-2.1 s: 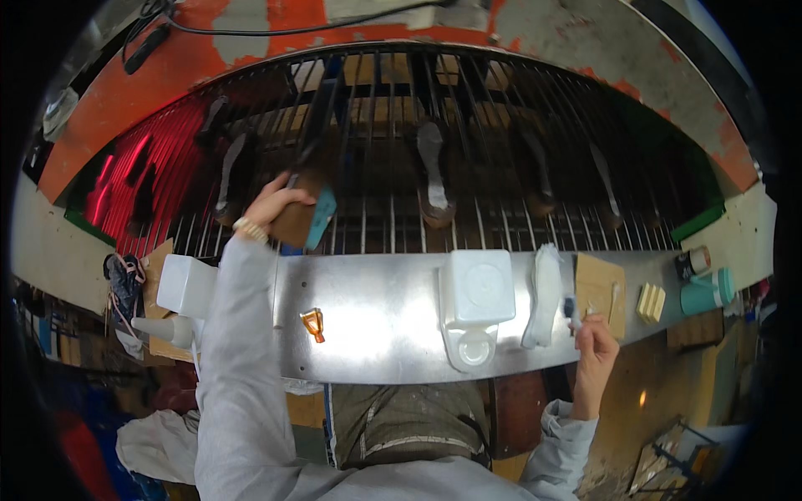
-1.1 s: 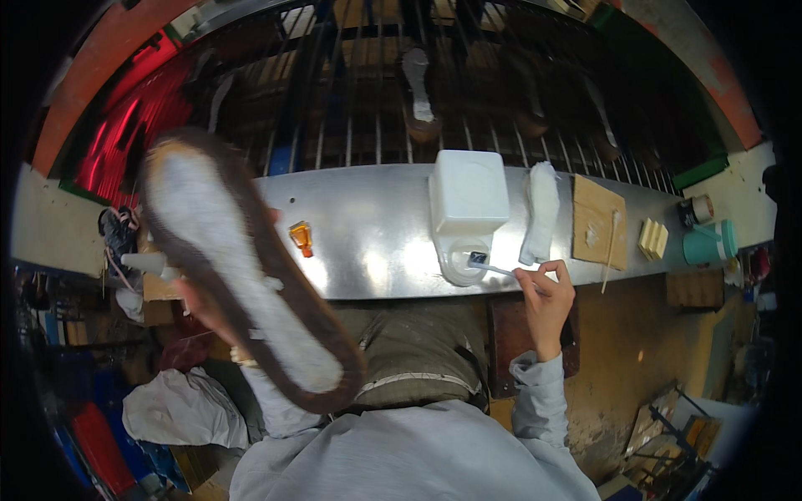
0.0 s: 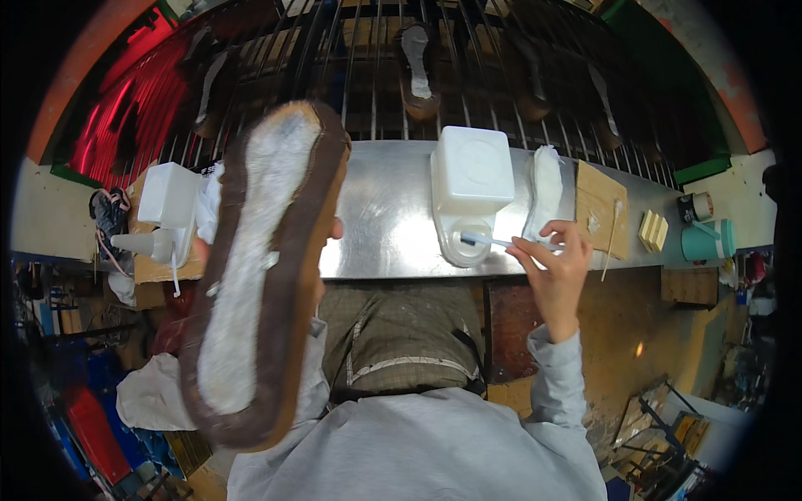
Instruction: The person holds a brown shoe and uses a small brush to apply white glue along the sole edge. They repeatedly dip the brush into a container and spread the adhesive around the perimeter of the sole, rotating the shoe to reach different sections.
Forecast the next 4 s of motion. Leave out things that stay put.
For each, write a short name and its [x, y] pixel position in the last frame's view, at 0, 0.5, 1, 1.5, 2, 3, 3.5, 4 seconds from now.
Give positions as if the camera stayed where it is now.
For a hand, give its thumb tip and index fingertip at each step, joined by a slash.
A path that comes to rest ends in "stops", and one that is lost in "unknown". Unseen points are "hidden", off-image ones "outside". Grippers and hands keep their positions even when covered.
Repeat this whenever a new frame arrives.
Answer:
brown suede shoe on teal last: [261, 273] [244, 274] [333, 231] [375, 230] [396, 241] [386, 240] [369, 242] [336, 243]
small white brush with black bristles: [501, 243] [498, 252] [446, 272] [454, 183] [506, 108] [522, 283] [516, 292] [500, 303]
left hand: [204, 247]/[285, 183] [221, 303]/[259, 202] [344, 359]/[324, 232] [395, 398]/[382, 250] [411, 400]/[394, 260] [405, 416]/[372, 228] [391, 407]/[356, 226] [367, 400]/[337, 240]
right hand: [514, 254]/[520, 241] [515, 259]/[523, 249] [447, 287]/[474, 228] [469, 216]/[517, 139] [532, 138]/[556, 102] [526, 292]/[556, 201] [521, 297]/[544, 207] [490, 295]/[499, 236]

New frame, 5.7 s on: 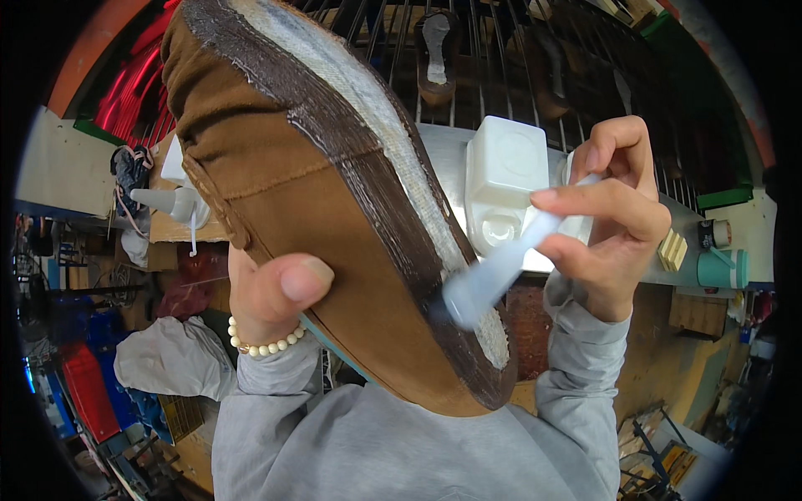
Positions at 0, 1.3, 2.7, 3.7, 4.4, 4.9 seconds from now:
brown suede shoe on teal last: [345, 200] [381, 285] [376, 297] [313, 186] [385, 151] [418, 165]
small white brush with black bristles: [508, 261] [421, 252] [495, 250] [557, 224] [518, 114] [575, 164]
left hand: [245, 262]/[275, 180] [402, 208]/[431, 205] [329, 380]/[379, 211] [229, 186]/[202, 122] [432, 318]/[333, 209] [463, 303]/[454, 325]
right hand: [516, 270]/[538, 204] [446, 261]/[436, 181] [515, 246]/[512, 198] [554, 235]/[563, 220] [525, 150]/[574, 89] [575, 157]/[607, 92]

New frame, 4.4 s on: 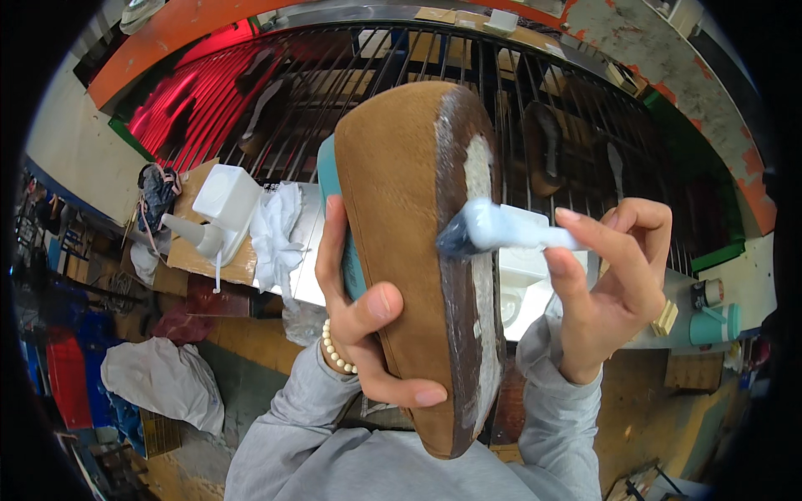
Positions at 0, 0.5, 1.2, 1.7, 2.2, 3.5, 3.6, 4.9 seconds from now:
brown suede shoe on teal last: [417, 257] [439, 267] [417, 264] [429, 273] [414, 273] [407, 275] [411, 275] [421, 294]
small white brush with black bristles: [520, 233] [559, 272] [532, 359] [545, 284] [526, 384] [534, 360] [531, 351] [542, 380]
left hand: [438, 386]/[382, 303] [463, 375]/[459, 391] [451, 334]/[434, 315] [454, 333]/[443, 318] [439, 303]/[424, 287] [425, 267]/[406, 262] [428, 270]/[410, 265] [411, 253]/[374, 208]
right hand: [522, 261]/[565, 213] [560, 268]/[592, 212] [516, 359]/[543, 307] [548, 289]/[569, 237] [511, 379]/[535, 327] [515, 362]/[543, 311] [517, 356]/[547, 306] [521, 385]/[547, 338]

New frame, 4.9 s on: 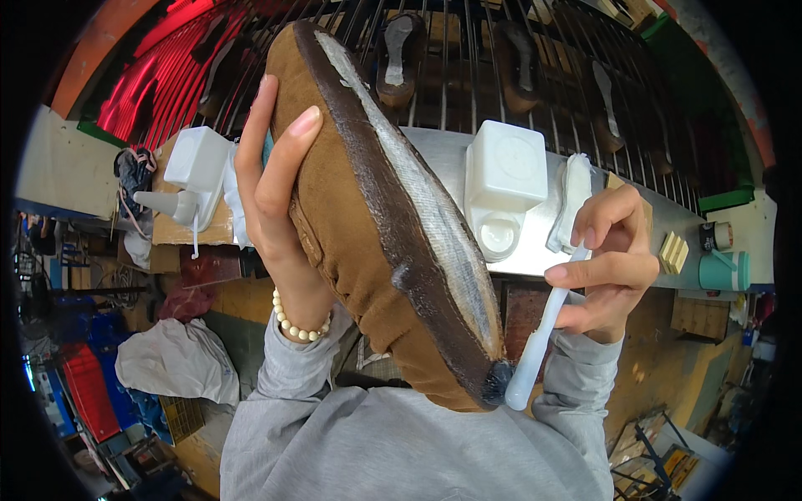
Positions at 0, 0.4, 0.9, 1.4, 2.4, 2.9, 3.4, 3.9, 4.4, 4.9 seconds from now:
brown suede shoe on teal last: [382, 219] [389, 225] [389, 228] [393, 256] [389, 298] [290, 259] [229, 232] [256, 228] [258, 230] [250, 221]
small white brush with black bristles: [546, 323] [535, 297] [520, 280] [522, 302] [441, 252] [647, 173] [587, 152] [580, 210] [586, 222] [630, 287]
thin white sole-shaped pad: [571, 200] [571, 200] [571, 200] [571, 200] [571, 200] [571, 200] [571, 200] [571, 200] [571, 200] [585, 288]
left hand: [368, 171]/[305, 119] [371, 176]/[317, 113] [363, 177]/[312, 107] [389, 216]/[334, 131] [366, 305]/[397, 214] [190, 275]/[289, 154] [145, 244]/[242, 135] [173, 226]/[272, 130] [167, 218]/[274, 126] [156, 219]/[258, 118]
right hand: [522, 329]/[550, 269] [518, 297]/[545, 242] [513, 281]/[538, 215] [498, 304]/[523, 236] [462, 255]/[456, 209] [607, 187]/[608, 184] [577, 171]/[584, 170] [578, 212]/[581, 205] [590, 232]/[592, 227] [591, 318]/[596, 319]

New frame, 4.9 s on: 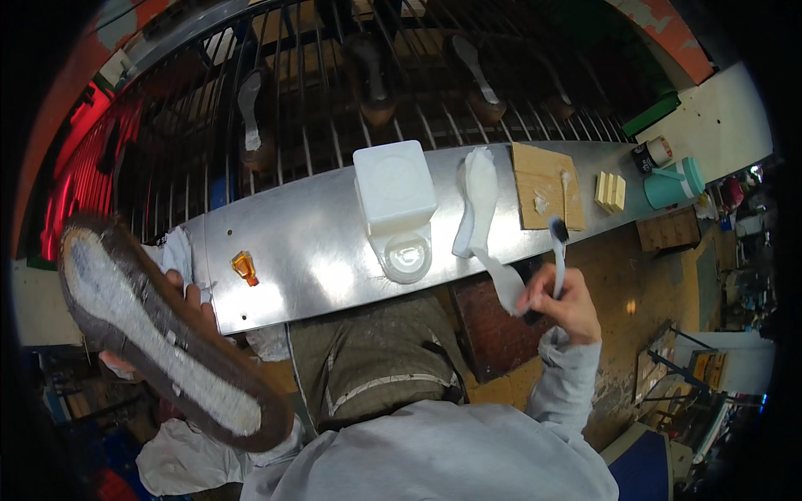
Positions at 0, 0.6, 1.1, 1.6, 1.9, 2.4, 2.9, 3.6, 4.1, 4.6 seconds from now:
brown suede shoe on teal last: [169, 338] [242, 226] [269, 251] [293, 280] [276, 295] [240, 307] [312, 283] [293, 280] [272, 276] [185, 174]
small white brush with black bristles: [559, 257] [352, 301] [269, 55] [345, 161] [435, 220] [448, 255] [355, 231] [367, 280] [376, 345] [538, 179]
thin white sole-shaped pad: [504, 281] [280, 427] [253, 309] [252, 288] [264, 269] [215, 291] [322, 273] [303, 273] [269, 249] [175, 149]
left hand: [106, 359]/[141, 252] [157, 266]/[158, 229] [189, 289]/[224, 222] [217, 275]/[260, 229] [208, 286]/[231, 248] [213, 286]/[270, 253] [216, 293]/[244, 250] [198, 301]/[235, 257] [191, 262]/[226, 219] [166, 169]/[186, 153]
right hand: [525, 304]/[533, 301] [337, 381]/[329, 366] [205, 263]/[212, 197] [310, 329]/[328, 174] [450, 267]/[450, 240] [463, 262]/[462, 249] [397, 236]/[396, 194] [393, 253]/[376, 210] [393, 335]/[380, 307] [530, 199]/[533, 195]

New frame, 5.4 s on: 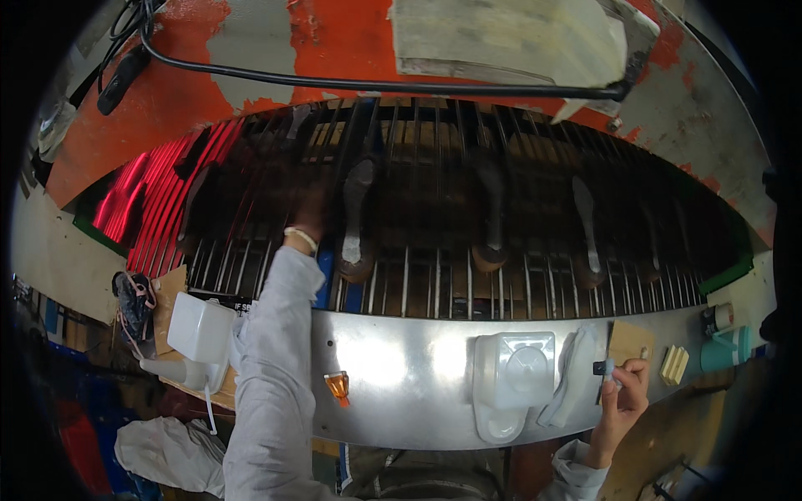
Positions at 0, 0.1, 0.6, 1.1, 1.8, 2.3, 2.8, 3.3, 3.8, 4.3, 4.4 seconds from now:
brown suede shoe on teal last: [357, 219] [357, 219] [315, 285] [328, 466] [423, 473] [426, 462] [377, 477] [306, 497] [364, 495] [418, 478] [430, 474]
small white brush with black bristles: [606, 371] [606, 374] [597, 402] [531, 425] [516, 473] [492, 488] [535, 440] [527, 420] [541, 438] outside outside
left hand: [349, 202]/[323, 178] [367, 231]/[345, 186] [263, 283]/[299, 231] [289, 421]/[363, 367] [323, 487]/[380, 409] [323, 473]/[370, 403] [298, 441]/[370, 390] [277, 475]/[323, 406] outside/[353, 420] outside/[442, 454] outside/[437, 456]
right hand: [601, 385]/[608, 371] [598, 388]/[606, 374] [595, 414]/[602, 402] [537, 430]/[545, 421] [549, 467]/[564, 458] [516, 485]/[531, 478] [542, 451]/[548, 442] [540, 426]/[547, 420] [545, 444]/[555, 433] outside/[521, 499] outside/[530, 498]

